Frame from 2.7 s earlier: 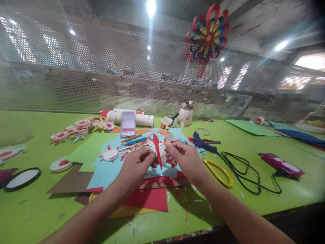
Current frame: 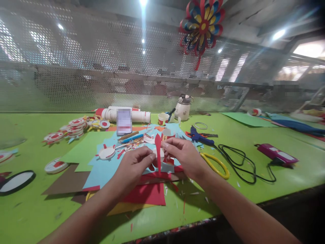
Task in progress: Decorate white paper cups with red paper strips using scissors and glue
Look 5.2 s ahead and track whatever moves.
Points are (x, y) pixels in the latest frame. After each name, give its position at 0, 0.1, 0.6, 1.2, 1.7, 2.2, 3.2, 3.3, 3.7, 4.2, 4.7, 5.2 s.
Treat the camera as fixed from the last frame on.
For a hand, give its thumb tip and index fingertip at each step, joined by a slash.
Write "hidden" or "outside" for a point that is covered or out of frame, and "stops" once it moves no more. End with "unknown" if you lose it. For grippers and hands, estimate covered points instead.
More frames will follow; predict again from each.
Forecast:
red paper strip with white tab: (159, 154) (157, 152) (161, 165) (160, 168) (160, 164) (159, 157) (162, 165) (162, 166) (162, 166) (162, 166) (159, 161) (160, 161)
left hand: (157, 155)/(156, 166) (157, 153)/(158, 163) (162, 166)/(158, 182) (151, 171)/(159, 169) (159, 161)/(155, 165) (158, 158)/(154, 164) (164, 167)/(158, 169) (163, 168)/(158, 170) (163, 169)/(158, 172) (164, 167)/(159, 169) (159, 162)/(155, 166) (160, 162)/(155, 166)
right hand: (161, 144)/(163, 150) (164, 144)/(163, 150) (163, 166)/(158, 163) (167, 169)/(167, 170) (164, 164)/(167, 164) (164, 151)/(164, 156) (156, 154)/(161, 159) (156, 154)/(161, 159) (157, 153)/(162, 158) (157, 153)/(161, 158) (159, 154)/(164, 166) (161, 152)/(163, 159)

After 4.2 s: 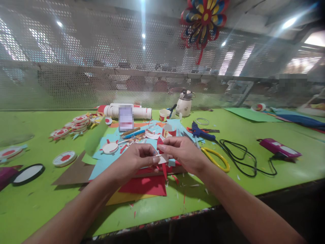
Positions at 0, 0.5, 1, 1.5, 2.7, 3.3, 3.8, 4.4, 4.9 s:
red paper strip with white tab: (162, 159) (160, 154) (160, 154) (162, 158) (156, 147) (157, 147) (157, 147) (159, 152) (159, 153)
left hand: (164, 160)/(160, 162) (160, 155)/(156, 158) (160, 155)/(156, 159) (163, 158)/(160, 160) (155, 149)/(151, 150) (156, 148)/(150, 150) (155, 148)/(151, 150) (158, 152)/(155, 155) (159, 154)/(156, 157)
right hand: (158, 146)/(162, 152) (160, 147)/(165, 158) (161, 145)/(163, 152) (158, 147)/(163, 155) (156, 155)/(162, 161) (156, 156)/(161, 161) (156, 156)/(161, 161) (160, 148)/(161, 154) (157, 150)/(160, 155)

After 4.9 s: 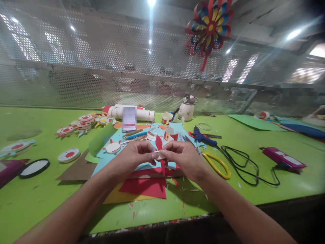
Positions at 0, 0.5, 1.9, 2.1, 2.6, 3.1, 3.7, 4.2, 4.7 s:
red paper strip with white tab: (161, 155) (161, 156) (165, 144) (167, 144) (158, 156) (153, 151) (153, 155) stops
white cup base with red paper legs: (113, 147) (113, 147) (113, 147) (113, 147) (116, 145) (148, 153) (150, 158) (152, 159) (153, 159)
left hand: (161, 156)/(157, 158) (161, 156)/(157, 158) (107, 125)/(106, 126) (112, 138)/(109, 136) (115, 143)/(113, 142) (146, 149)/(143, 146) (153, 151)/(149, 146) (154, 154)/(150, 149) (154, 154)/(149, 148)
right hand: (160, 151)/(162, 157) (161, 150)/(164, 158) (168, 142)/(168, 144) (168, 142)/(169, 145) (159, 153)/(162, 161) (156, 151)/(155, 155) (156, 152)/(154, 152) (157, 153)/(156, 155) (161, 148)/(162, 152)

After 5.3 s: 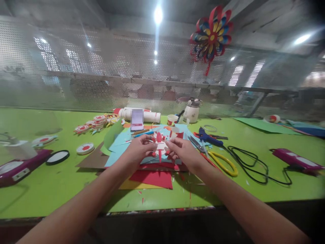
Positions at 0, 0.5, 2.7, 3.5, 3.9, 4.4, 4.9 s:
white cup base with red hexagon center: (85, 148) (85, 148) (65, 133) (165, 140) (164, 145) (169, 138) (172, 136)
left hand: (161, 146)/(156, 140) (162, 149)/(156, 144) (155, 149)/(155, 148) (159, 148)/(159, 146) (162, 149)/(163, 145) (162, 145)/(162, 142) (161, 143)/(159, 140)
right hand: (164, 141)/(166, 148) (162, 145)/(167, 152) (66, 145)/(59, 135) (163, 146)/(159, 132) (165, 152)/(160, 138) (168, 143)/(163, 126) (175, 131)/(168, 129)

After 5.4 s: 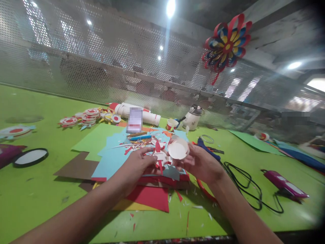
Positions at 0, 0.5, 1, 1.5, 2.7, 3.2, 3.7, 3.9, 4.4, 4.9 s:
white cup base with red hexagon center: (178, 150) (178, 150) (178, 153) (180, 150) (176, 153) (176, 154) (175, 155) (176, 156) (175, 157) (172, 160)
right hand: (186, 144)/(174, 147) (183, 143)/(175, 146) (180, 144)/(175, 149) (183, 149)/(174, 138) (168, 156)/(174, 148) (168, 159)/(173, 145) (167, 159)/(174, 150) (167, 157)/(175, 153) (167, 157)/(173, 151) (163, 161)/(171, 154)

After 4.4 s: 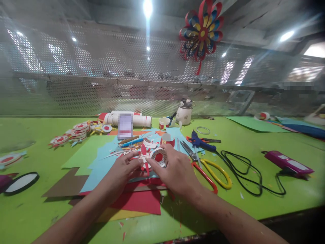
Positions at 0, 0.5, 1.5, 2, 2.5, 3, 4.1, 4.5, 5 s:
white cup base with red hexagon center: (159, 158) (156, 161) (159, 155) (159, 153) (154, 157) (150, 162) stops
left hand: (147, 158)/(145, 153) (148, 159)/(146, 152) (147, 160)/(144, 154) (146, 161)/(145, 160) (149, 162)/(150, 160) (149, 162)/(153, 157) (149, 164)/(153, 158) stops
right hand: (150, 159)/(158, 152) (146, 164)/(156, 155) (151, 159)/(155, 149) (157, 161)/(155, 144) (157, 165)/(148, 150) (156, 167)/(143, 156) (155, 169)/(144, 158) (155, 169)/(145, 155) (156, 169)/(145, 155)

